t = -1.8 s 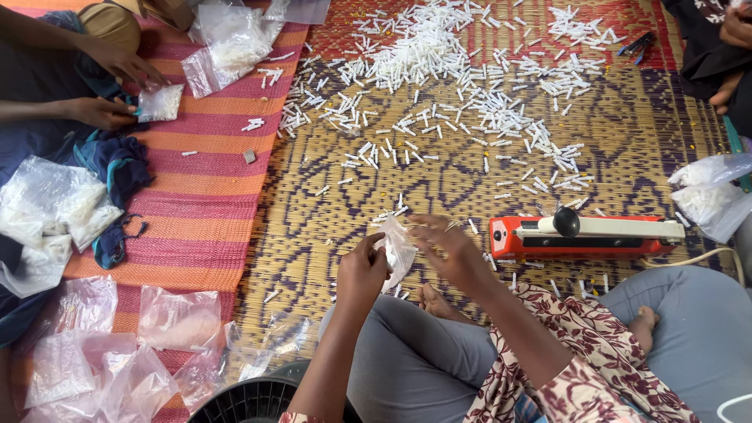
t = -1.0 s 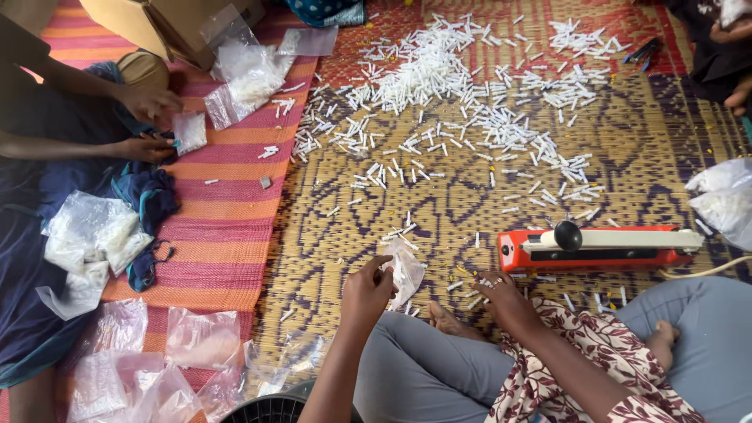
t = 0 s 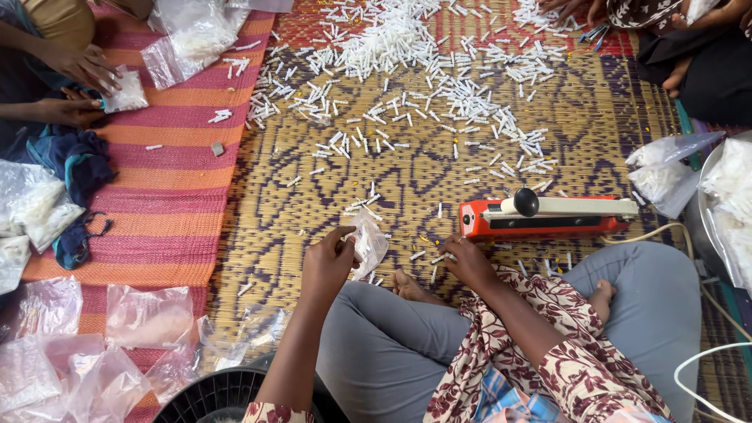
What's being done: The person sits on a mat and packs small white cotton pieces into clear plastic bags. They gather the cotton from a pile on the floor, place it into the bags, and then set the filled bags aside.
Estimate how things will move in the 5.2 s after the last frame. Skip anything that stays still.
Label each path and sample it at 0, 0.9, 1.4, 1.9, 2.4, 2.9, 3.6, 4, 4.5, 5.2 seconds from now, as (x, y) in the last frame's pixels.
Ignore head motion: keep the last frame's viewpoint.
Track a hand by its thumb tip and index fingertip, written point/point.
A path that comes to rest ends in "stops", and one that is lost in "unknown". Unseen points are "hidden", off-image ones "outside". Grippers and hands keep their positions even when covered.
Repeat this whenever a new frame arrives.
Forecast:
clear plastic bag of cotton pieces: (367, 243) (376, 248) stops
left hand: (352, 241)/(355, 231) (358, 243)/(361, 233) (357, 243)/(360, 232) (357, 246)/(359, 234) (366, 246)/(368, 233) stops
right hand: (444, 262)/(443, 252) (427, 253)/(430, 247) (413, 225)/(408, 211) (447, 288)/(429, 279) (438, 251)/(433, 245) (443, 242)/(439, 226) (468, 273)/(469, 254) (466, 268)/(459, 250) (466, 271)/(462, 261) (457, 278)/(447, 264)

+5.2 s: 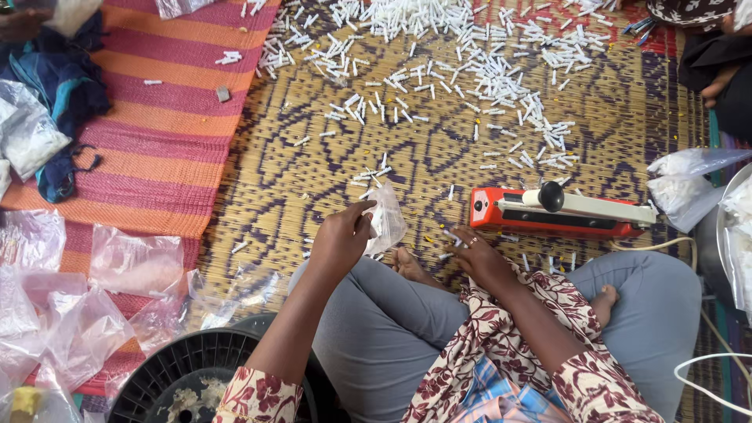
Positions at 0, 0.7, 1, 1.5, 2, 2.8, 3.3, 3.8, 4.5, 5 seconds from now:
clear plastic bag of cotton pieces: (384, 221) (384, 219) (389, 222) (393, 221) (392, 218) (361, 202) (372, 199) (368, 196) (366, 186) (368, 188)
small bunch of white cotton pieces: hidden (474, 261) (470, 262) (474, 252) (429, 215) hidden hidden hidden hidden hidden
small bunch of white cotton pieces: hidden hidden hidden hidden hidden (391, 189) (418, 211) (420, 221) (427, 192) hidden
left hand: (371, 219)/(373, 205) (367, 219)/(373, 203) (379, 221)/(380, 203) (382, 225)/(376, 197) (380, 224)/(378, 203) (336, 199)/(338, 196) (354, 198)/(352, 185) (350, 200)/(348, 187) (345, 187)/(346, 177) (341, 183)/(342, 173)
right hand: (455, 261)/(446, 246) (472, 275)/(469, 256) (472, 269)/(466, 254) (471, 260)/(469, 248) (434, 227)/(431, 217) (393, 202)/(389, 194) (427, 217)/(426, 200) (417, 228)/(416, 216) (421, 195)/(418, 187) (389, 219)/(386, 198)

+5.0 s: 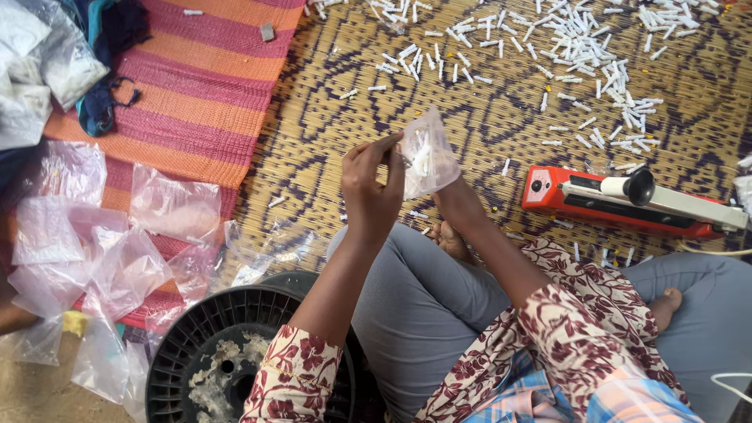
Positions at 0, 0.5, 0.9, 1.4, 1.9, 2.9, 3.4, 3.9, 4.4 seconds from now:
clear plastic bag of cotton pieces: (428, 155) (414, 148) (421, 169) (447, 194) (447, 188) (442, 181) (440, 191) (438, 195) (445, 197)
small bunch of white cotton pieces: hidden hidden hidden hidden hidden hidden (500, 146) (442, 168) hidden
left hand: (397, 147)/(400, 134) (383, 147)/(382, 135) (399, 159)/(400, 148) (434, 183)/(436, 173) (429, 181)/(431, 170) (421, 182)/(416, 177) (419, 182)/(401, 152) (422, 182)/(411, 151) (431, 191)/(444, 146)
right hand: (434, 188)/(434, 165) (400, 148)/(399, 139) (432, 184)/(418, 170) (482, 162)/(491, 153) (488, 131)/(494, 111) (533, 85)/(542, 61) (487, 147)/(493, 139) (446, 182)/(438, 166) (479, 186)/(445, 168)

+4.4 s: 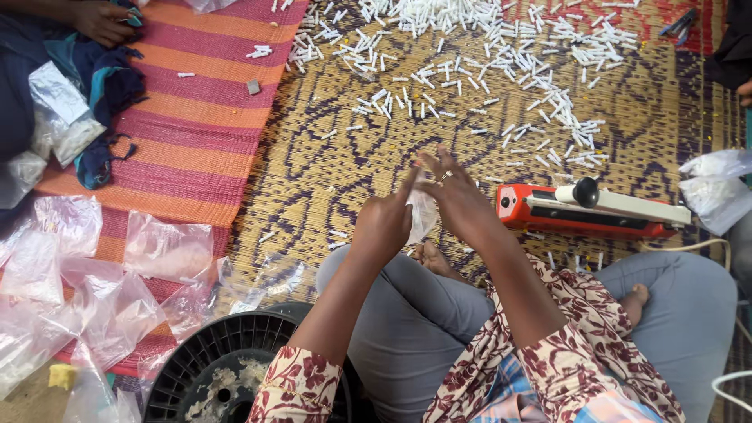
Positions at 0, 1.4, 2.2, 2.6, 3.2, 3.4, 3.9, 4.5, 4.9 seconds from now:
clear plastic bag of cotton pieces: (419, 216) (451, 205) (457, 215) (469, 234) (483, 272) (476, 265) (465, 244) (506, 234) (525, 236)
red heat sealer: (589, 210) (589, 210) (589, 210) (589, 210) (589, 210) (589, 210) (589, 210) (589, 210) (608, 209)
left hand: (406, 211)/(412, 171) (420, 218)/(418, 219) (427, 234)/(439, 216) (442, 245)/(444, 237) (450, 247)/(449, 246) (441, 236)/(436, 239) (433, 225)/(429, 222) (478, 245)/(482, 228) (594, 185)/(589, 139)
right hand: (449, 203)/(417, 191) (501, 194)/(522, 144) (491, 231)/(493, 204) (502, 235)/(498, 230) (505, 223)/(498, 203) (530, 228)/(503, 210) (510, 264)/(487, 245) (529, 243)/(518, 237) (529, 243)/(524, 238)

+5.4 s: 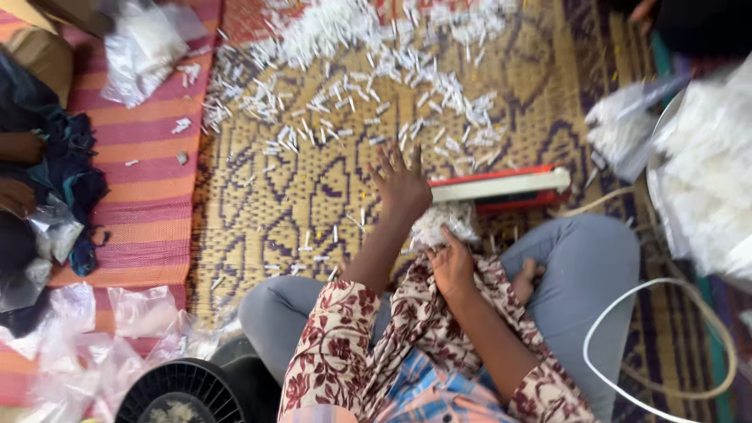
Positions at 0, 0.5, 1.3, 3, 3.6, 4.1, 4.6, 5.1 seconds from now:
clear plastic bag of cotton pieces: (445, 224) (452, 218) (440, 260) hidden hidden hidden hidden hidden
red heat sealer: (488, 190) (476, 191) (474, 180) (474, 180) (462, 187) (461, 190) (465, 182) (467, 181)
left hand: (425, 174)/(415, 143) (430, 168)/(408, 169) (334, 242)/(323, 229) (307, 254)/(298, 262) (308, 261)/(293, 251) (305, 247)/(300, 240) (302, 243)/(286, 237) (339, 248)/(328, 252)
right hand: (443, 230)/(438, 223) (453, 226)/(449, 220) (460, 271)/(462, 261) outside (504, 140)/(502, 133) (506, 131)/(505, 123) (519, 137)/(514, 131) (525, 142)/(518, 133)

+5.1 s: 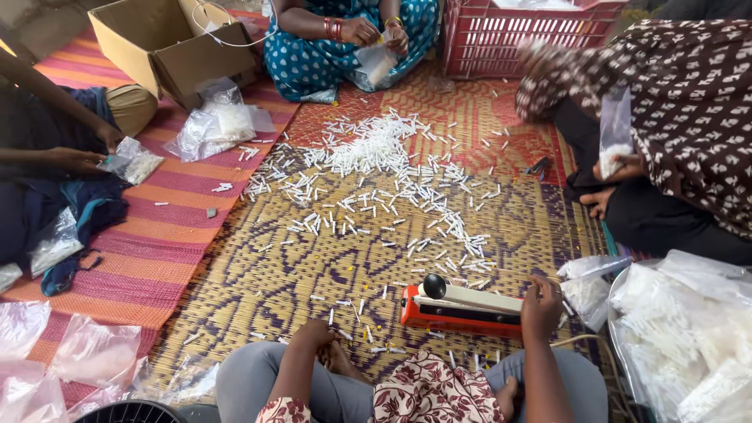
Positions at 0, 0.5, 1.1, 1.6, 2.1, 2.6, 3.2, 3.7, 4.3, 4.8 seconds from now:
empty clear plastic bag: (182, 380) (182, 380) (182, 380) (182, 380) (182, 380) (182, 380) (185, 383) (187, 327) (306, 312) (364, 317)
left hand: (341, 337)/(327, 338) (334, 311)/(330, 317) (335, 332)/(327, 344) (348, 338)/(330, 351) (344, 327)/(340, 320) (237, 294)/(222, 290) (200, 356)/(185, 360) (226, 308)/(235, 302) (319, 297)/(326, 293) (282, 299)/(288, 292)
right hand: (536, 288)/(531, 280) (534, 288)/(528, 283) (539, 289)/(533, 282) (387, 393)/(386, 389) (378, 352)/(372, 342) (393, 340)/(389, 335) (382, 346)/(381, 344) (380, 349)/(377, 343) (370, 336)/(364, 320) (385, 338)/(394, 321)

